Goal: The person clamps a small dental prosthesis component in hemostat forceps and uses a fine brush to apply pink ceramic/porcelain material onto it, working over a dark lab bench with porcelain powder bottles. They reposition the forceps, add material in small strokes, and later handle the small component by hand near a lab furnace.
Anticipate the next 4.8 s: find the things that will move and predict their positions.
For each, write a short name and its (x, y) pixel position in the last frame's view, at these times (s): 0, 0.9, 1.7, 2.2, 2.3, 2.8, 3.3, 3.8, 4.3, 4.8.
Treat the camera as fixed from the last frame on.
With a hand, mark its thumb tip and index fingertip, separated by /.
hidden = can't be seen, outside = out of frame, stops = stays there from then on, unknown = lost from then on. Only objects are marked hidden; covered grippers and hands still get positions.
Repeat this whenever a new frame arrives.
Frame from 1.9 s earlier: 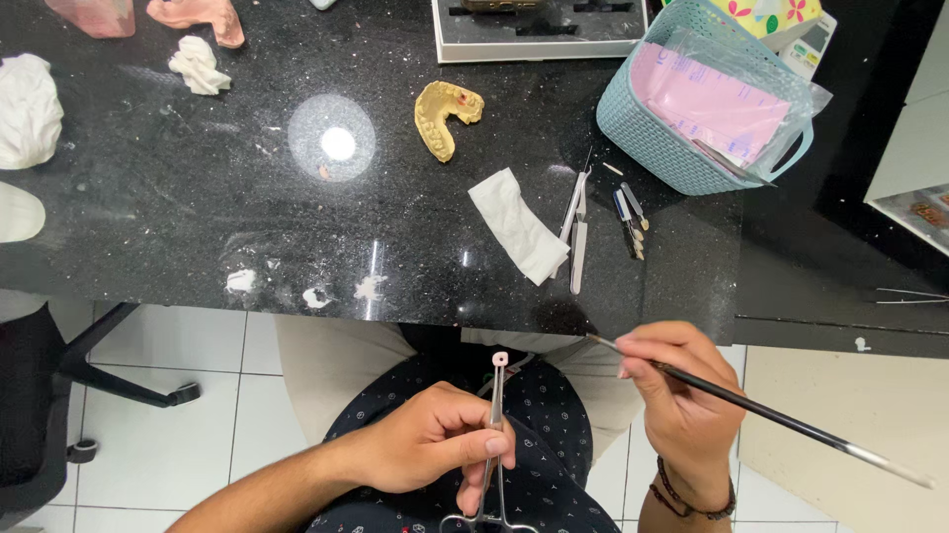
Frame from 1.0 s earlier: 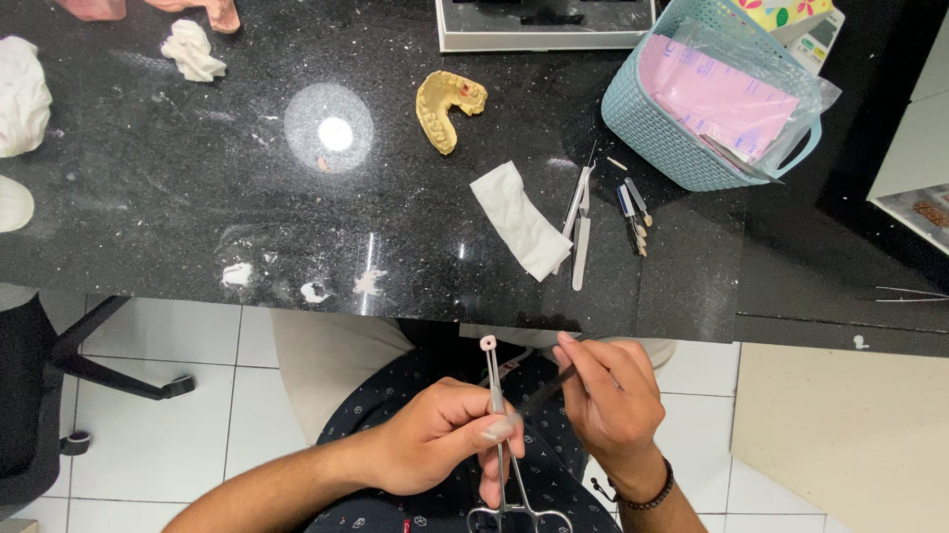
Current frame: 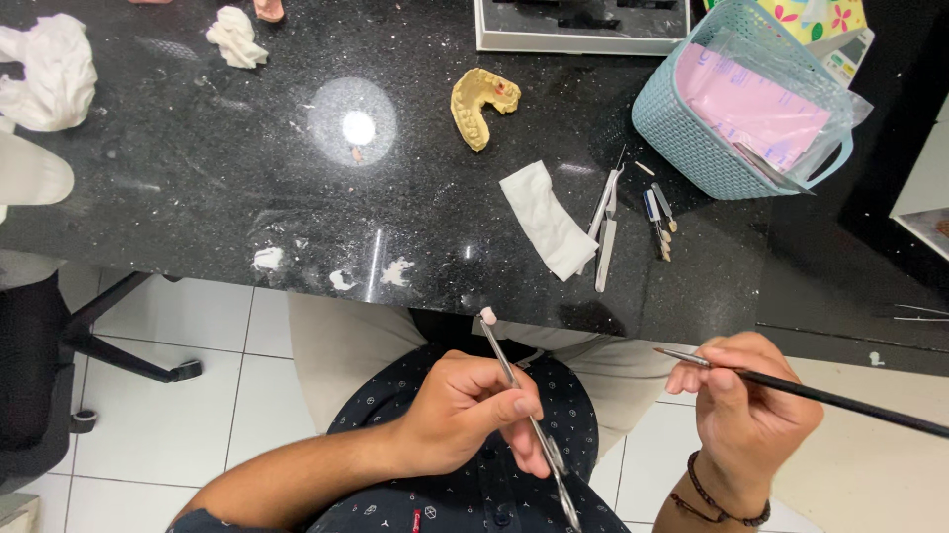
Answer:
steel hemostat forceps with pink dental crown: (535, 422) (559, 430) (557, 411) (564, 430) (565, 433) (559, 420) (557, 431) (565, 446) (545, 466) (512, 456)
fine black-handled brush: (808, 392) (751, 423) (678, 444) (638, 423) (636, 423) (627, 421) (594, 404) (586, 402) (761, 467) (671, 434)
left hand: (525, 396)/(531, 419) (552, 415)/(562, 432) (570, 407)/(550, 418) (574, 440)/(573, 413) (575, 442)/(572, 415) (567, 433)/(573, 405) (564, 411)/(573, 410) (568, 418)/(558, 427) (556, 439)/(533, 469) (534, 426)/(502, 454)
right hand: (712, 361)/(701, 351) (697, 379)/(687, 361) (584, 448)/(594, 398) (562, 406)/(574, 394) (560, 407)/(571, 393) (558, 407)/(568, 394) (557, 421)/(564, 420) (529, 412)/(530, 420) (757, 448)/(703, 419) (625, 417)/(636, 405)

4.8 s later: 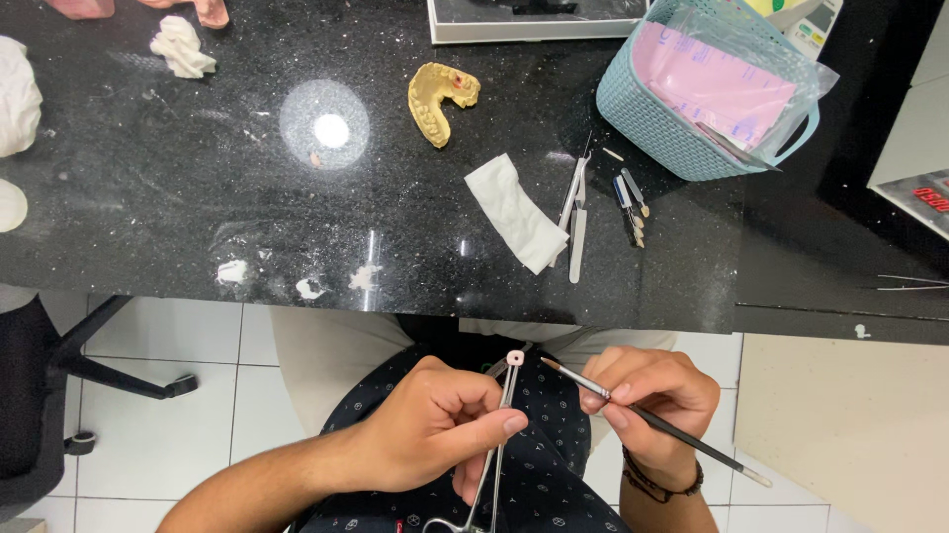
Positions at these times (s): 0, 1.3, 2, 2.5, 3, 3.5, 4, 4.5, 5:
steel hemostat forceps with pink dental crown: (494, 452) (507, 366) (557, 355) (566, 370) (567, 363) (553, 372) (544, 368) (541, 360) (485, 356)
fine black-handled brush: (652, 419) (625, 395) (699, 369) (709, 381) (714, 390) (702, 348) (664, 342) (664, 351) (709, 300)
left hand: (513, 420)/(484, 450) (495, 338)/(516, 347) (526, 370)/(549, 353) (537, 389)/(557, 374) (537, 385)/(557, 368) (527, 378)/(546, 364) (514, 363)/(528, 353) (504, 343)/(524, 338) (446, 329)/(472, 338)
right hand: (607, 404)/(616, 392) (557, 390)/(566, 374) (620, 342)/(652, 329) (626, 351)/(666, 349) (628, 354)/(679, 354) (624, 339)/(629, 324) (592, 340)/(593, 322) (593, 346)/(593, 326) (710, 285)/(677, 273)

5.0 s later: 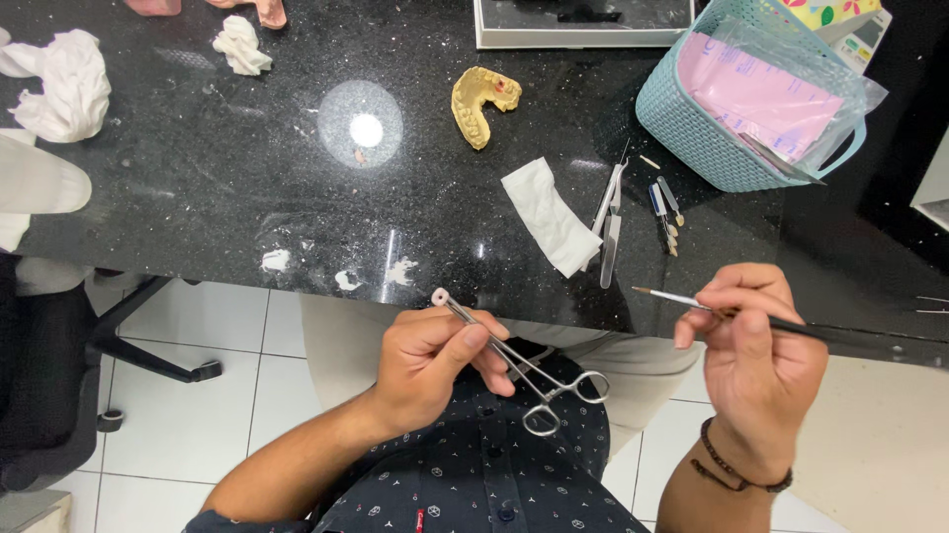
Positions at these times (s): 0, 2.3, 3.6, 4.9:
steel hemostat forceps with pink dental crown: (513, 360) (525, 343) (665, 313) (734, 340)
fine black-handled brush: (749, 315) (666, 247) stops
left hand: (476, 331)/(500, 341) (501, 314)/(521, 330) (527, 339)/(535, 331) (518, 391)/(510, 327)
right hand: (748, 300)/(713, 287) (810, 398)/(902, 397) (648, 348)/(688, 323) (723, 380)/(769, 367)

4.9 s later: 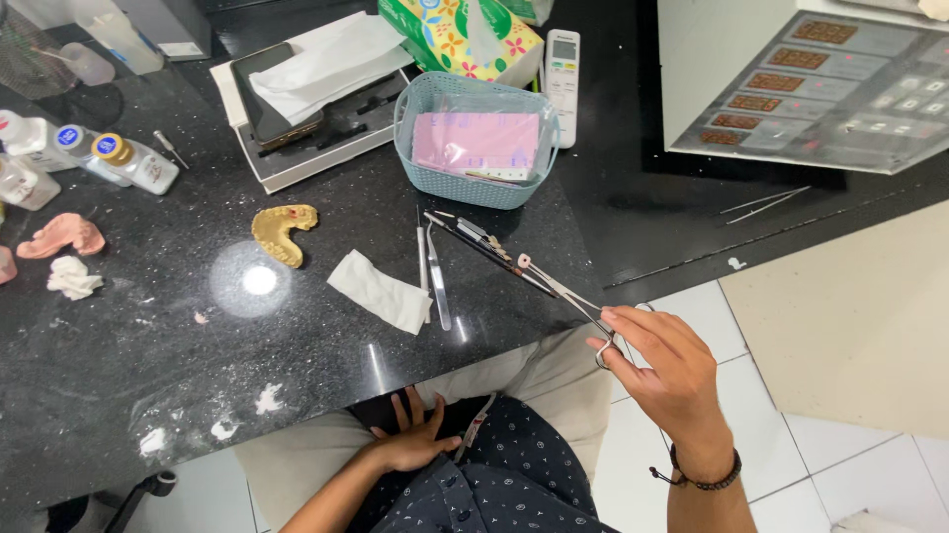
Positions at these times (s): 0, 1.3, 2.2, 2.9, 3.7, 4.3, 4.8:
steel hemostat forceps with pink dental crown: (580, 305) (642, 366) (642, 336) (766, 356) (816, 391) (813, 394) (693, 321)
left hand: (476, 439)/(451, 382) (492, 455)/(492, 443) (471, 436)/(463, 409) (767, 98)/(766, 73) unknown
right hand: (594, 341)/(609, 313) (645, 421)/(668, 382) (642, 392)/(665, 351) (752, 407)/(791, 378) (788, 436)/(836, 412) (789, 439)/(837, 415) (696, 375)/(716, 337)

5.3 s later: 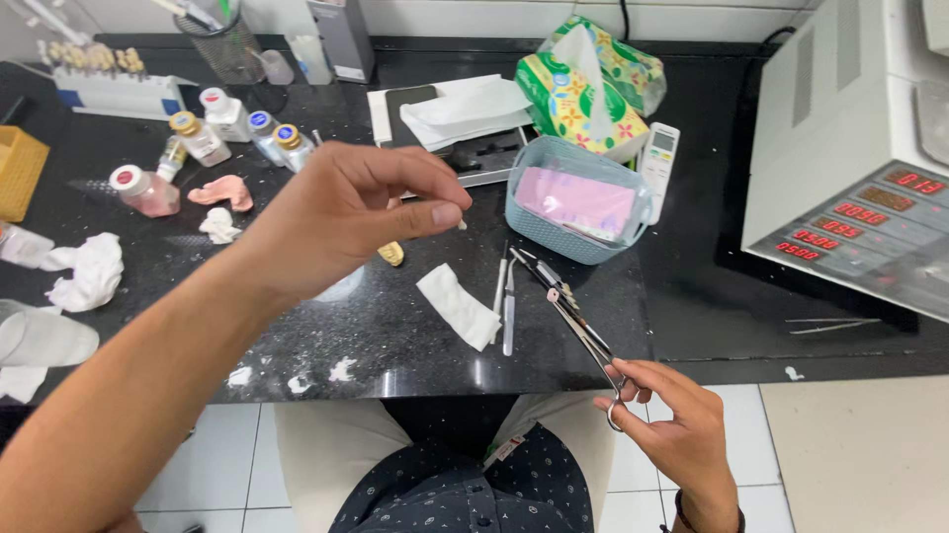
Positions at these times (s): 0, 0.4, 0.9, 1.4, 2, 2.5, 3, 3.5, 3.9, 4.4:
steel hemostat forceps with pink dental crown: (593, 351) (566, 332) (510, 294) (513, 303) (503, 310) (533, 290) (518, 287) (513, 293) (522, 291) (517, 314)
small white ceramic peg: (461, 224) (433, 316) (467, 354) (464, 348) (464, 347) (401, 341) (244, 286) (243, 285) (383, 320) (442, 350)
left hand: (449, 218)/(461, 213) (417, 324)/(424, 312) (447, 361)/(455, 351) (448, 357)/(456, 347) (447, 356)/(455, 346) (387, 354)/(387, 343) (240, 297)/(242, 284) (242, 294)/(253, 287) (375, 327)/(389, 329) (433, 356)/(453, 351)
right hand: (605, 402)/(617, 359) (554, 395)/(584, 321) (515, 385)/(518, 300) (508, 393)/(521, 306) (494, 397)/(511, 314) (546, 350)/(551, 302) (537, 338)/(540, 294) (539, 335)/(539, 297) (538, 342)/(545, 300) (540, 363)/(547, 322)

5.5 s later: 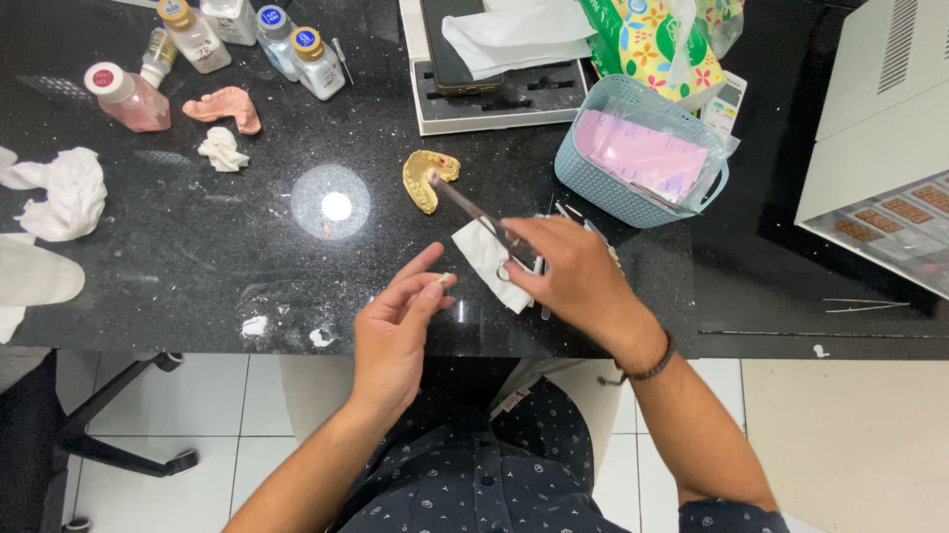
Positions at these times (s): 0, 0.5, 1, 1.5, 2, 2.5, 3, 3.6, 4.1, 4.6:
steel hemostat forceps with pink dental crown: (491, 227) (436, 168) (434, 174) stops
small white ceramic peg: (443, 278) (400, 288) (401, 291) (401, 291) (416, 297) (469, 320) (474, 323) stops
left hand: (436, 288)/(448, 278) (391, 299)/(403, 287) (390, 304)/(403, 293) (390, 305)/(403, 294) (404, 310)/(418, 303) (458, 329)/(459, 314) (461, 330)/(461, 318) (463, 333)/(463, 322) (465, 339)/(469, 329) (461, 339)/(467, 330)
right hand: (508, 269)/(506, 223) (465, 214)/(459, 179) (464, 220)/(457, 183) (465, 219)/(458, 184) (458, 266)/(454, 238) (480, 332)/(475, 292) (483, 329)/(484, 313) (507, 324)/(509, 315) (524, 311)/(525, 308) (526, 293)/(522, 284)

